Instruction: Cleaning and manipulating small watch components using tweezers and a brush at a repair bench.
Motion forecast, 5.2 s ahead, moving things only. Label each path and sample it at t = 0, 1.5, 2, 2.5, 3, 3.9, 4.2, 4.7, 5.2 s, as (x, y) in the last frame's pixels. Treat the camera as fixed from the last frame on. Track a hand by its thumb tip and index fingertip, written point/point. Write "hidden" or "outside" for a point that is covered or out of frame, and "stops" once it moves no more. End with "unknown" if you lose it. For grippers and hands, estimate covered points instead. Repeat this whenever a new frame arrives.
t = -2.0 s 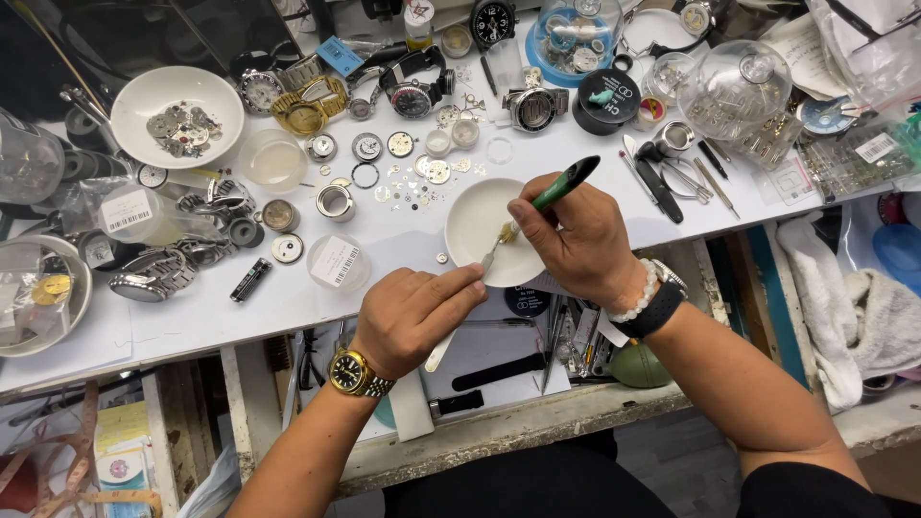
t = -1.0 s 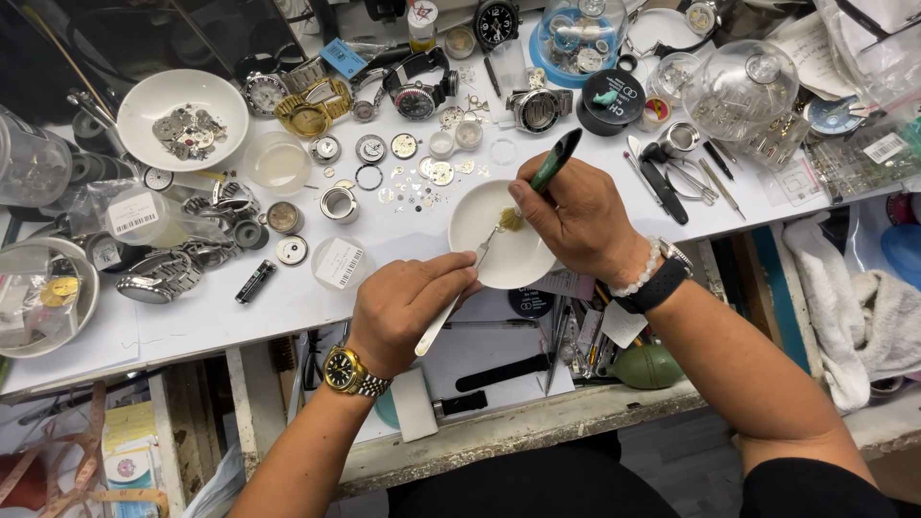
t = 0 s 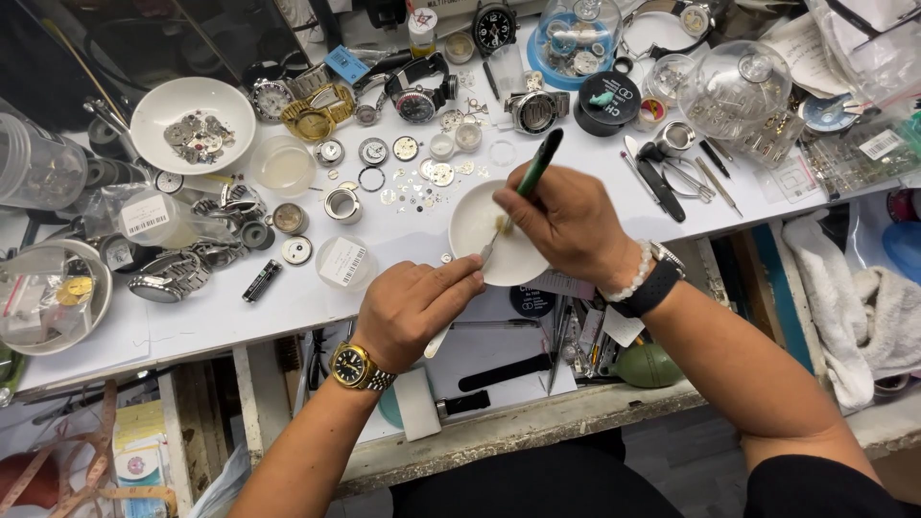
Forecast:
green-handled brush: (530, 180) (660, 206) (655, 207) (617, 220) (673, 235) (630, 228) (640, 218) (565, 177) (549, 177)
metal tweezers: (462, 295) (453, 154) (463, 148) (341, 294) (365, 360) (419, 338) (424, 334) (493, 310) (492, 306)
small round silver watch barrel: (446, 258) (446, 258) (446, 258) (446, 258) (446, 258) (446, 258) (455, 256) (517, 237) (516, 234)
left hand: (476, 285)/(481, 275) (484, 150)/(458, 126) (476, 136)/(453, 115) (341, 287)/(348, 269) (375, 364)/(388, 332) (414, 349)/(430, 335) (419, 361)/(435, 346) (504, 311)/(507, 307) (503, 303)/(504, 297)
right hand: (501, 187)/(506, 197) (639, 194)/(610, 203) (631, 196)/(607, 205) (593, 204)/(581, 207) (636, 225)/(620, 218) (591, 218)/(580, 216) (602, 207)/(586, 209) (533, 183)/(536, 194) (519, 188)/(527, 195)

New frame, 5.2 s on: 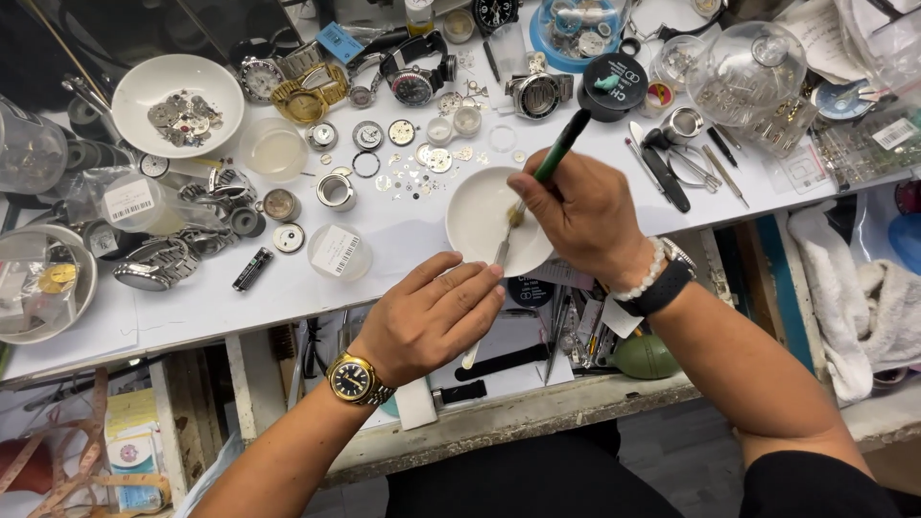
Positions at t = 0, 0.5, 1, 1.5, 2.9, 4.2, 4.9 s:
green-handled brush: (550, 164) (555, 164) (557, 177) (591, 154) (543, 175) (562, 157) (528, 173)
metal tweezers: (488, 298) (485, 296) (485, 300) (470, 291) (475, 292) (465, 289) (467, 289)
small round silver watch barrel: (514, 223) (511, 222) (508, 220) (504, 219) hidden (494, 216) hidden
left hand: (499, 296)/(500, 289) (495, 295)/(496, 289) (496, 296)/(498, 290) (472, 294)/(484, 284) (484, 291)/(492, 280) (466, 295)/(479, 281) (473, 289)/(487, 278)
right hand: (518, 175)/(526, 183) (522, 175)/(527, 184) (532, 185)/(527, 193) (558, 160)/(553, 172) (520, 185)/(513, 193) (531, 161)/(529, 168) (505, 183)/(501, 188)

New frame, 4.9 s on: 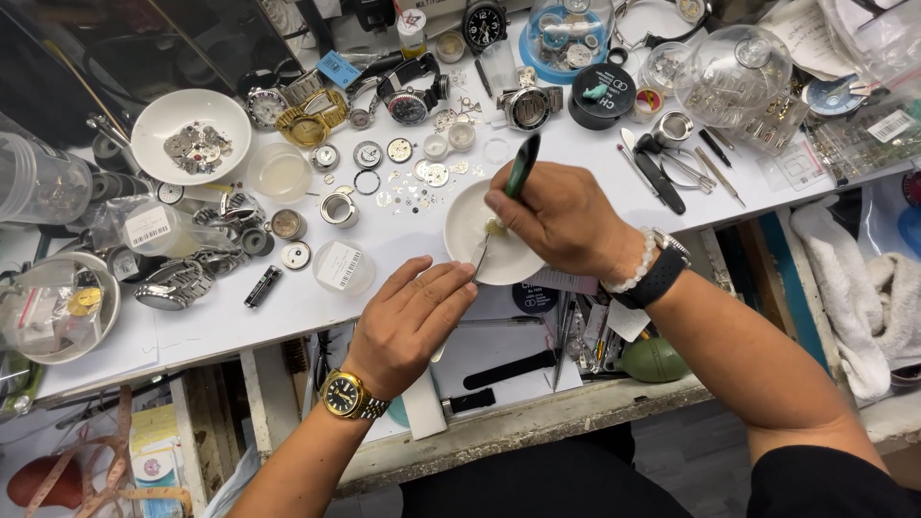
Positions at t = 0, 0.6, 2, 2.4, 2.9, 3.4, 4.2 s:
green-handled brush: (515, 181) (514, 187) (534, 163) (528, 162) (528, 169) (523, 186) (575, 177)
metal tweezers: (462, 295) (464, 296) (454, 284) (456, 284) (466, 294) (473, 303) (478, 309)
small round silver watch barrel: hidden hidden (482, 214) (483, 213) (493, 224) (499, 230) (509, 241)
left hand: (468, 296)/(480, 284) (471, 298)/(480, 287) (455, 288)/(472, 275) (461, 290)/(476, 275) (472, 302)/(485, 288) (481, 311)/(493, 298) (485, 316)/(497, 304)
right hand: (493, 192)/(491, 197) (489, 195)/(489, 200) (507, 162)/(510, 174) (504, 163)/(505, 172) (505, 171)/(507, 183) (501, 191)/(503, 203) (526, 184)/(526, 189)

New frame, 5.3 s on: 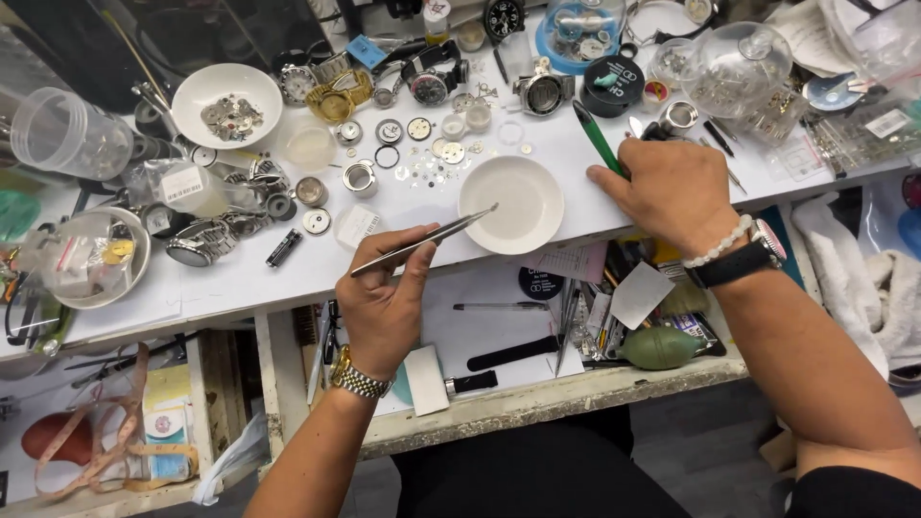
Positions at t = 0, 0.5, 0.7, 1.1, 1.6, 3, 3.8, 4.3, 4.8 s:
metal tweezers: (423, 240) (431, 226) (452, 244) (522, 302) (689, 284) (673, 322) (593, 318) (555, 305) (550, 309)
small round silver watch barrel: (495, 207) (498, 207) (510, 212) (510, 226) (618, 244) (593, 315) (515, 325) hidden hidden
small piece of white paper: (640, 295) (640, 295) (640, 295) (640, 295) (640, 295) (557, 303) (518, 333) (517, 320) (501, 313)
left hand: (428, 244)/(422, 231) (444, 228)/(434, 214) (465, 251)/(454, 232) (525, 310)/(531, 294) (445, 365)/(427, 367) (527, 302)/(555, 304) (510, 326)/(475, 290) (505, 324)/(463, 276) (489, 317)/(489, 313)
right hand: (600, 168)/(636, 182) (589, 186)/(608, 191) (568, 226)/(582, 211) (528, 255)/(516, 250) (668, 279)/(683, 266) (647, 317)/(642, 310) (555, 319)/(558, 315) (518, 323)/(520, 316) (509, 316)/(526, 309)

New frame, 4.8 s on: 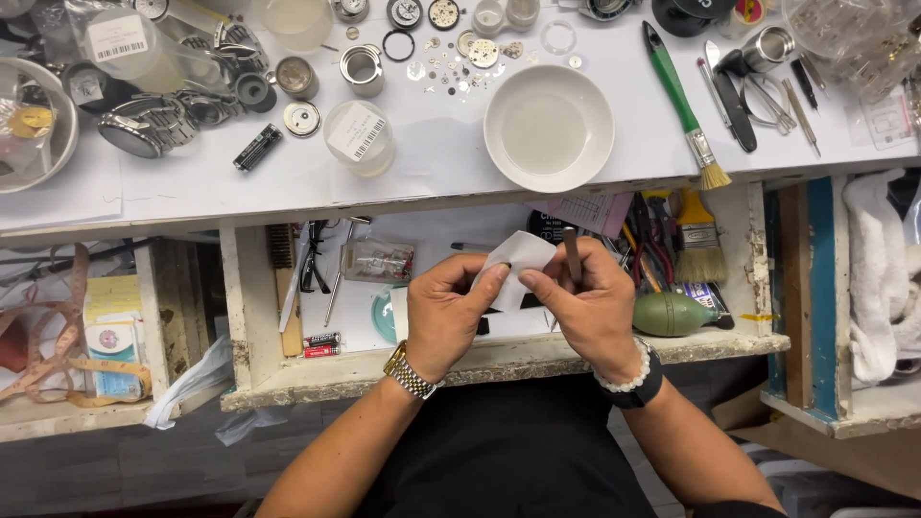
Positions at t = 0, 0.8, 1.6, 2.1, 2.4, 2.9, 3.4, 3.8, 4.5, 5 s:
metal tweezers: (573, 268) (561, 247) (565, 303) (602, 265) (601, 271) (561, 315) (576, 324) (563, 285) (542, 301) (544, 299)
small round silver watch barrel: hidden hidden hidden (553, 270) (557, 264) (519, 269) (482, 273) (475, 272) (488, 286) (499, 286)
small piece of white paper: (518, 266) (522, 266) (517, 283) (525, 280) (525, 281) (500, 324) stops
left hand: (503, 268)/(502, 264) (501, 290)/(515, 272) (499, 281)/(515, 284) (496, 280)/(509, 279) (495, 283)/(495, 249) (510, 272)/(515, 252) (476, 278)/(488, 263) (470, 274)/(476, 257) (485, 286)/(488, 270) (502, 292)/(498, 273)
right hand: (524, 270)/(545, 264) (504, 266)/(536, 255) (524, 283)/(528, 270) (564, 265)/(563, 263) (563, 261)/(564, 258) (534, 287)/(533, 268) (542, 437)/(548, 274) (558, 315)/(562, 299) (518, 293)/(508, 278) (524, 291)/(517, 285)

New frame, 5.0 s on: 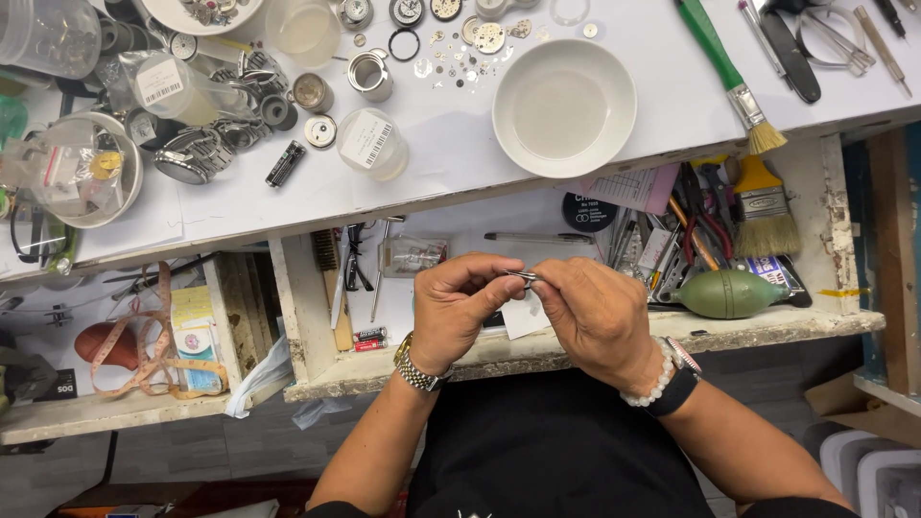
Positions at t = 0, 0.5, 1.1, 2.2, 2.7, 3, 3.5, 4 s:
metal tweezers: (561, 288) (575, 271) (649, 144) (536, 290) (533, 282) (532, 282) (531, 263) (538, 260)
small round silver watch barrel: (518, 276) (513, 273) (513, 268) hidden hidden hidden (493, 264) (494, 260)
tiny dark metal watch part: hidden (528, 252) (553, 87) stops
left hand: (521, 282)/(517, 263) (518, 274)/(511, 256) (514, 277)/(508, 254) (511, 278)/(513, 270) (507, 279)/(509, 271) (511, 285)/(516, 276) (494, 267)/(495, 247) (497, 270)/(494, 248)
right hand: (539, 281)/(533, 275) (559, 264)/(550, 259) (627, 141)/(633, 127) (519, 284)/(512, 275) (515, 278)/(509, 274) (515, 280)/(507, 273) (520, 262)/(512, 249) (528, 259)/(519, 241)

